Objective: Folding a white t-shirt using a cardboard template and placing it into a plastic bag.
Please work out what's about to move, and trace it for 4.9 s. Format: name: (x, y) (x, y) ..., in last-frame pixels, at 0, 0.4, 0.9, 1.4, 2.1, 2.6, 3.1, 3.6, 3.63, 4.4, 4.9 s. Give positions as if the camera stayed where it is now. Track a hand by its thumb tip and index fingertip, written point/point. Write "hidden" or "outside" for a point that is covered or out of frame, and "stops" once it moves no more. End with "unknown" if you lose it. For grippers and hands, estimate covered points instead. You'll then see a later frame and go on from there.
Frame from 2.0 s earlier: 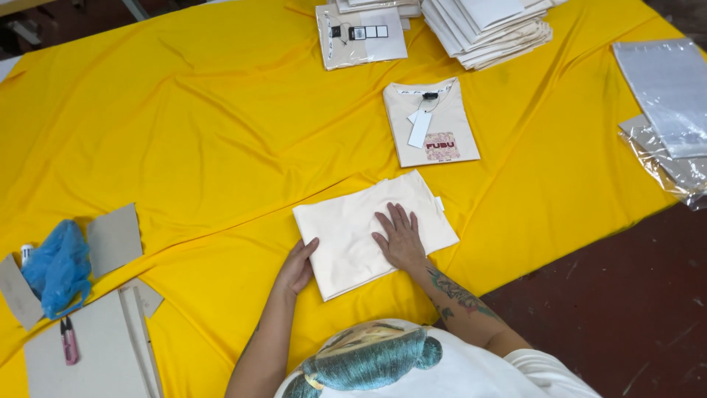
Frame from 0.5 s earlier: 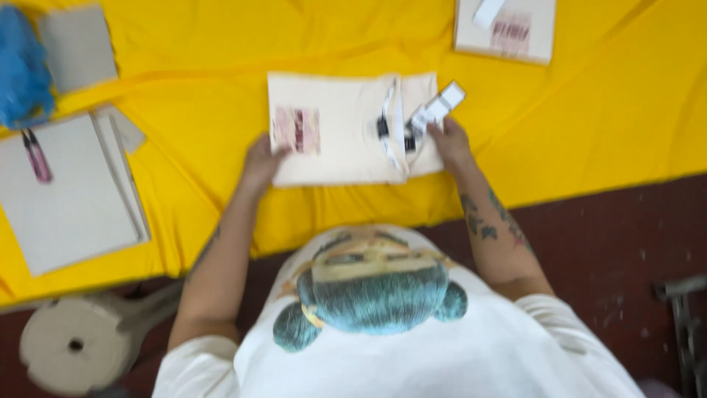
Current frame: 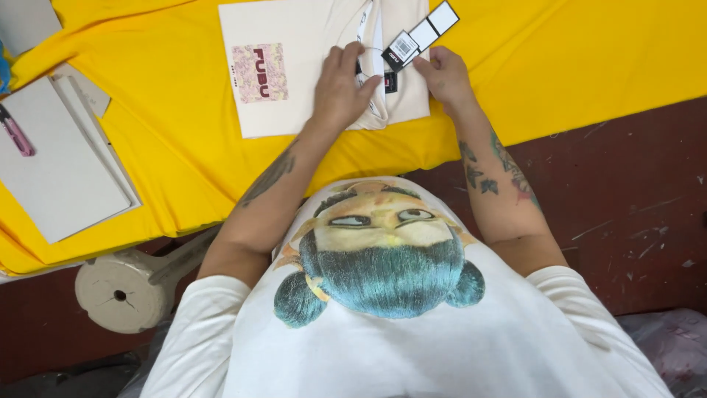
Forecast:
cream FUBU t-shirt with hang tags: (323, 64) (330, 69) (331, 77) (331, 77) (326, 71) (331, 73) (330, 67) (331, 66) (329, 66) (335, 62) (318, 65)
pink thread snips: (15, 132) (15, 132) (15, 132) (15, 132) (15, 132) (15, 132) (15, 132) (15, 132) (15, 132) (27, 115) (357, 64)
left hand: (372, 78)/(359, 49) (372, 70)/(368, 37) (401, 52)/(400, 44) (305, 87)/(301, 70) (354, 69)/(350, 72) (381, 78)/(386, 70) (424, 81)/(420, 89) (270, 73)/(272, 71) (248, 74)/(252, 71) (22, 99)/(19, 95) (356, 75)/(367, 55)
right hand: (414, 57)/(421, 65) (432, 54)/(429, 56) (449, 20)/(442, 15) outside (390, 35)/(386, 31) (411, 53)/(429, 58) (412, 50)/(431, 57) (399, 70)/(402, 62) (399, 66)/(402, 63) (412, 68)/(415, 70) (397, 60)/(404, 65)

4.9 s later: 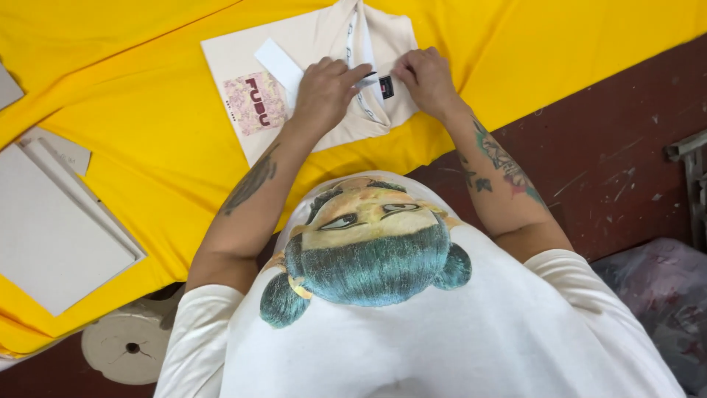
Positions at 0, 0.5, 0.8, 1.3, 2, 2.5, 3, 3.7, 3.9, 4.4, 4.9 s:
cream FUBU t-shirt with hang tags: (315, 84) (312, 82) (316, 85) (315, 85) (302, 87) (283, 88) (287, 89) (281, 84) (279, 84) (279, 78) (279, 86)
pink thread snips: (360, 80) (386, 72) outside hidden hidden hidden hidden hidden hidden hidden hidden
left hand: (357, 90)/(367, 68) (369, 79)/(384, 69) outside (353, 19)/(328, 8) (326, 19)/(323, 24) (349, 8)/outside (355, 12)/(361, 4) (339, 108)/(351, 107) (350, 110)/(361, 111) (363, 88)/(368, 81) outside
right hand: (393, 68)/(400, 71) (392, 69)/(399, 74) (427, 39)/(424, 33) (427, 3)/(437, 35) (360, 56)/(341, 33) (334, 75)/(321, 40) (323, 78)/(316, 40) (370, 107)/(347, 60) (357, 111)/(339, 62) (312, 73)/(295, 45) (318, 49)/(321, 11)

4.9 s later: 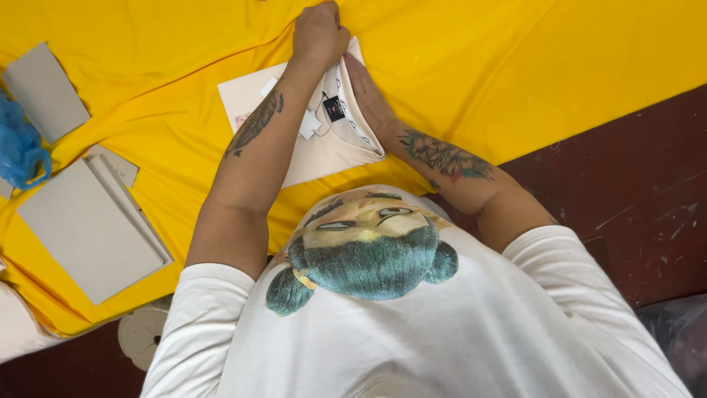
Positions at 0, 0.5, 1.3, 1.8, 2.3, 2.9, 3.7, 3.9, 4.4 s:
cream FUBU t-shirt with hang tags: (304, 119) (305, 124) (307, 127) (314, 124) (338, 115) (368, 105) (372, 111) stops
left hand: (345, 28)/(340, 24) (349, 29)/(352, 23) (297, 87)/(280, 71) (274, 85)/(259, 85) (324, 178)/(326, 160) (292, 150)/(293, 156) (299, 165)/(300, 158) (300, 168)/(302, 159) (299, 166)/(299, 145)
right hand: (339, 89)/(343, 55) (338, 103)/(330, 82) (355, 168)/(374, 140) (367, 123)/(375, 113) unknown

